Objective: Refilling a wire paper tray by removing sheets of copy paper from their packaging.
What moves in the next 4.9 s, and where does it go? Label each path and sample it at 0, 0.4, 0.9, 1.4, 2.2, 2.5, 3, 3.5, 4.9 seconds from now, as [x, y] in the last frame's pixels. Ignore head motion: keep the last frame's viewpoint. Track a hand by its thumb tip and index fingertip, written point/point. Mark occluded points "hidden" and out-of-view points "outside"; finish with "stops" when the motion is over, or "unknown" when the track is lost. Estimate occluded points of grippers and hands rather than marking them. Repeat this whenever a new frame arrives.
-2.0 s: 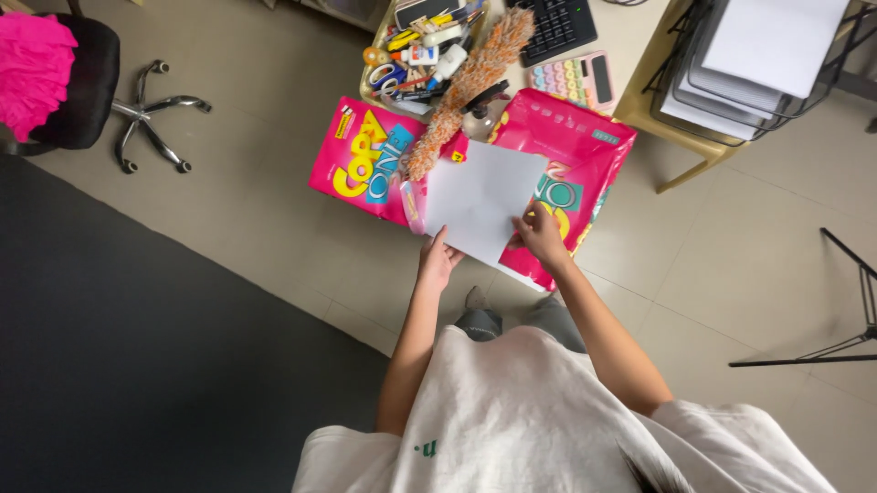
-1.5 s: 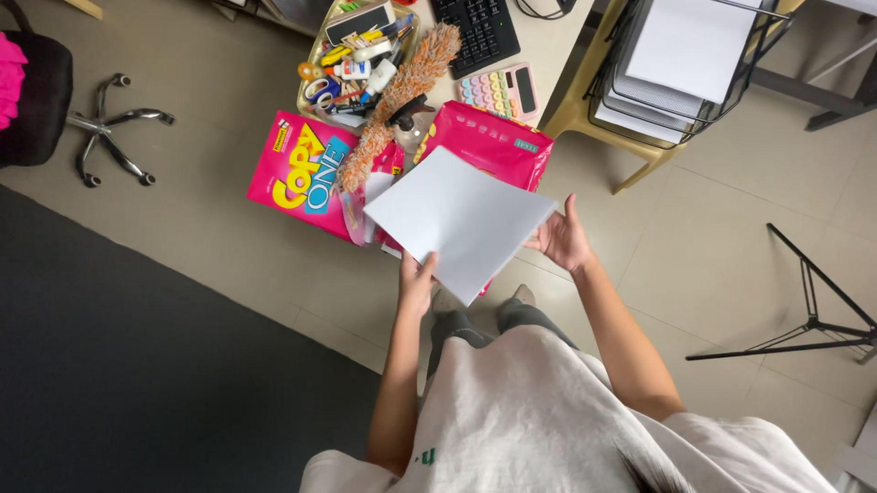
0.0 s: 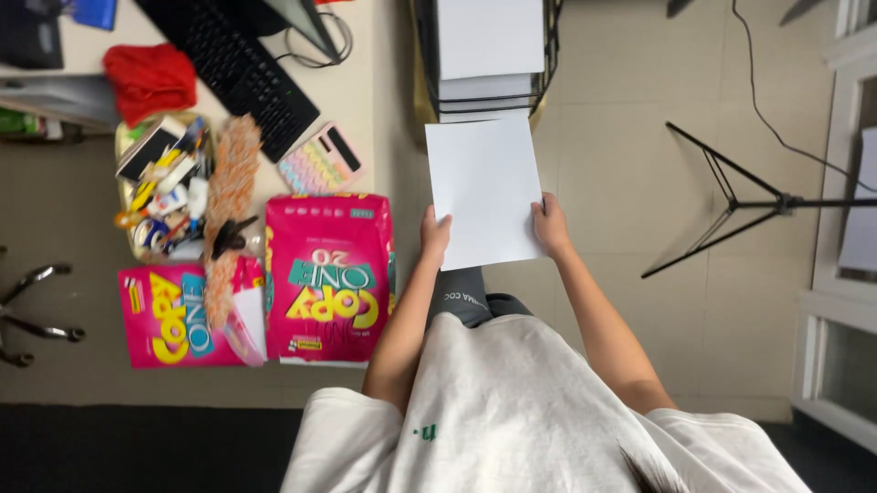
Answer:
white paper sheets: [484, 192] [517, 160] [537, 131] [545, 86] [540, 72] [541, 78] [550, 89] [525, 23] [525, 23]
left hand: [449, 215]/[442, 205] [480, 188]/[469, 180] [498, 167]/[484, 160] [498, 101]/[491, 97] [489, 104]/[489, 101] [487, 105]/[489, 102] [492, 117]/[499, 114] [524, 153]/[529, 146] [329, 243]/[312, 245]
right hand: [532, 203]/[535, 197] [560, 178]/[555, 176] [574, 149]/[569, 147] [574, 122]/[567, 125] [575, 87]/[576, 89] [573, 95]/[578, 88] [576, 112]/[584, 102] [545, 157]/[535, 144] [335, 199]/[332, 197]

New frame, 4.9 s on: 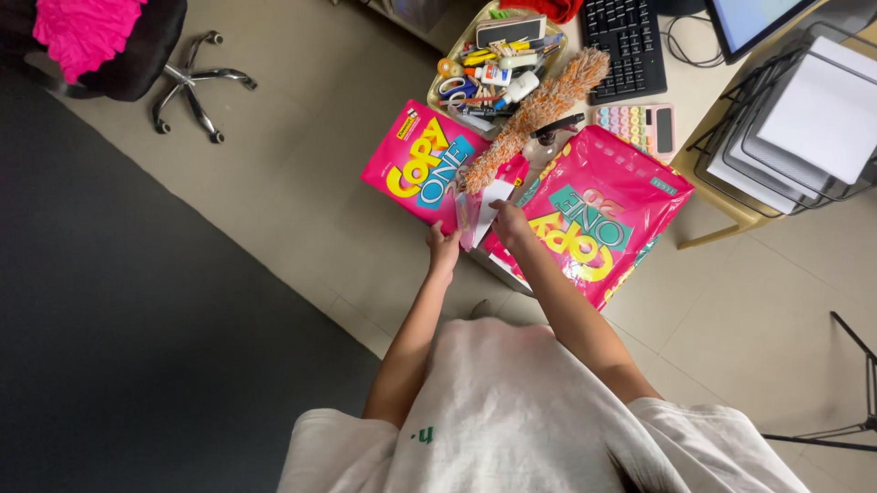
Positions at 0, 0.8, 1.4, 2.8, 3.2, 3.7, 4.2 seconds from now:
white paper sheets: [491, 204] [493, 202] [501, 196] [542, 233] [574, 256] [612, 222] [564, 229]
left hand: [459, 228]/[441, 219] [459, 225]/[448, 216] [460, 232]/[447, 224] [510, 265]/[502, 249] [529, 275]/[526, 245] [544, 214]/[543, 205] [512, 234]/[512, 232]
right hand: [489, 201]/[486, 198] [493, 201]/[492, 196] [499, 203]/[508, 202] [652, 232]/[627, 224] [625, 262]/[613, 249] [644, 248]/[651, 242] [604, 262]/[611, 254]

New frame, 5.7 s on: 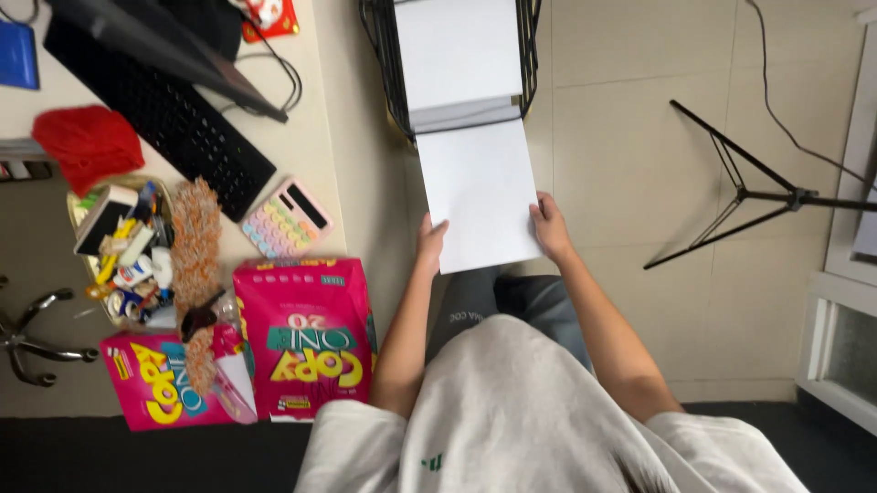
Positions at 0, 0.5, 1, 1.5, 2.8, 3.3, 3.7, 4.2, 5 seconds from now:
white paper sheets: [478, 194] [503, 149] [512, 98] [513, 87] [517, 87] [519, 85] [520, 84] [525, 88] [501, 58]
left hand: [448, 220]/[440, 209] [460, 172]/[442, 164] [457, 140]/[449, 136] [453, 129]/[454, 125] [460, 125]/[460, 115] [468, 124]/[461, 104] [464, 117]/[461, 104] [469, 120]/[468, 108] [482, 225]/[481, 203]
right hand: [530, 199]/[527, 191] [546, 166]/[544, 154] [553, 126]/[546, 128] [552, 107]/[553, 104] [547, 117]/[552, 96] [552, 117]/[561, 93] [558, 125]/[569, 88] [564, 125]/[566, 91] [505, 215]/[493, 193]

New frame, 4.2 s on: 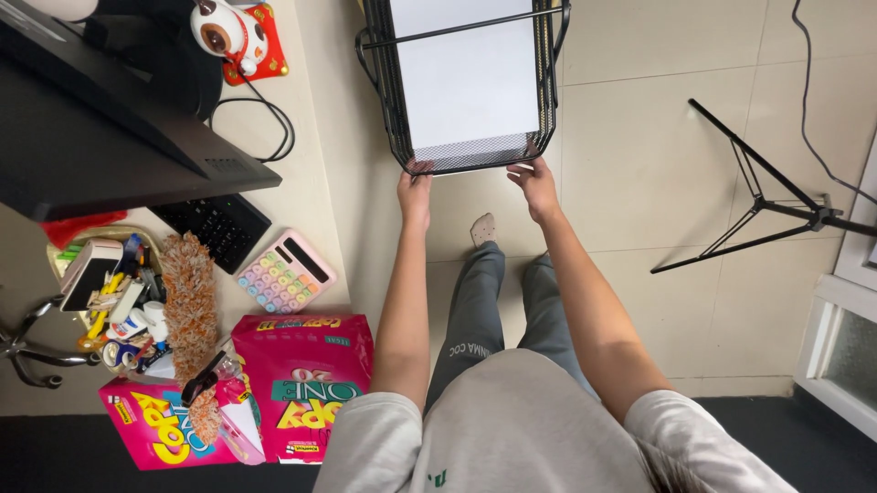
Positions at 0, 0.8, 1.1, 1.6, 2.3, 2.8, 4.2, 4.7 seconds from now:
white paper sheets: [471, 152] [437, 134] [437, 134] [437, 134] hidden hidden hidden hidden
large pink copy paper package: [304, 388] [304, 388] [304, 388] [304, 388] [304, 388] [304, 388] [242, 335] [192, 409]
left hand: [425, 171]/[423, 158] [427, 300]/[426, 277] [369, 349]/[366, 328] [308, 356]/[306, 342] [281, 349]/[284, 339] [278, 344]/[287, 335] [290, 341]/[291, 326] [289, 341]/[282, 325]
right hand: [522, 178]/[524, 141] [449, 292]/[438, 267] [400, 357]/[380, 336] [321, 392]/[311, 379] [320, 365]/[313, 357] [302, 389]/[298, 380] [315, 371]/[308, 371] [298, 392]/[273, 386]

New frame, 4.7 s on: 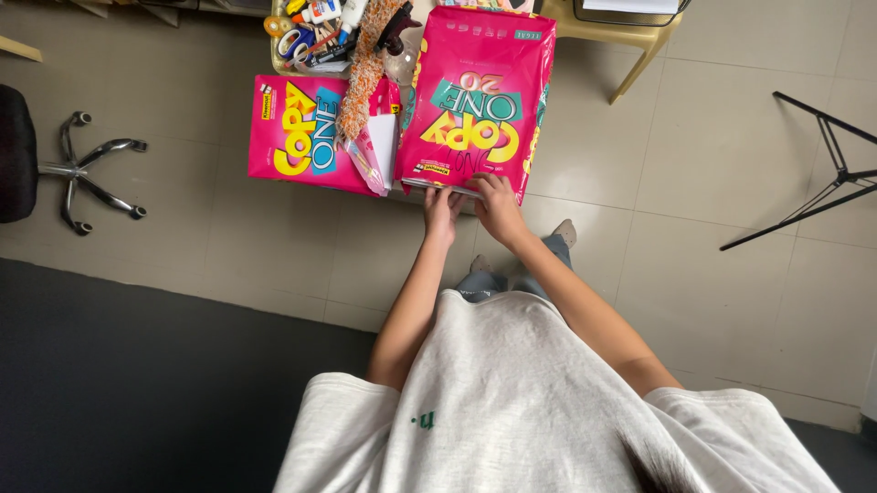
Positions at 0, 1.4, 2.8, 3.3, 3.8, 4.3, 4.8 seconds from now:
long white paper sheets: [445, 188] [420, 215] [464, 105] [448, 96] [554, 103] [614, 159] [639, 131]
large pink copy paper package: [478, 103] [487, 87] [452, 197] stops
left hand: [449, 184]/[442, 173] [399, 245]/[396, 231] [400, 148]/[386, 121] [406, 152]/[399, 138] [485, 144]/[482, 133] [563, 182]/[555, 176] [584, 156]/[571, 149]
right hand: [479, 202]/[468, 180] [475, 182]/[476, 155] [526, 102]/[523, 91] [501, 139]/[497, 129] [591, 157]/[600, 142] [653, 186]/[651, 183] [672, 161]/[666, 157]

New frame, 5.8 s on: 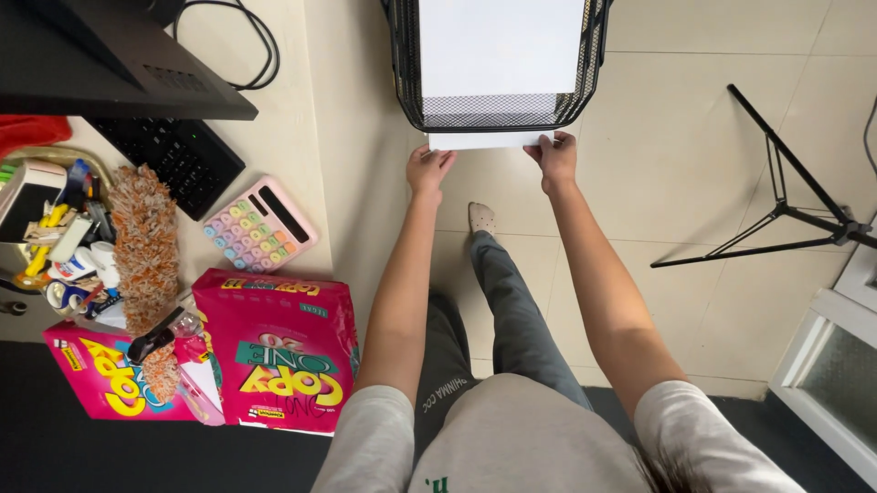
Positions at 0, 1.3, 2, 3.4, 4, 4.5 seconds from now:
long white paper sheets: [491, 130] [501, 117] [453, 149] stops
long white paper sheets: hidden hidden hidden [261, 331] [258, 351] [255, 369]
large pink copy paper package: [277, 352] [277, 352] [277, 352] [232, 292] [241, 272] [242, 257]
left hand: [438, 150]/[435, 145] [446, 129]/[443, 122] [454, 239]/[450, 216] [262, 347]/[264, 334] [268, 366]/[270, 354] [241, 423]/[239, 413]
right hand: [542, 136]/[550, 133] [555, 130]/[546, 126] [485, 233]/[483, 206] [249, 382]/[245, 375] [276, 367]/[252, 353] [269, 345]/[268, 326]

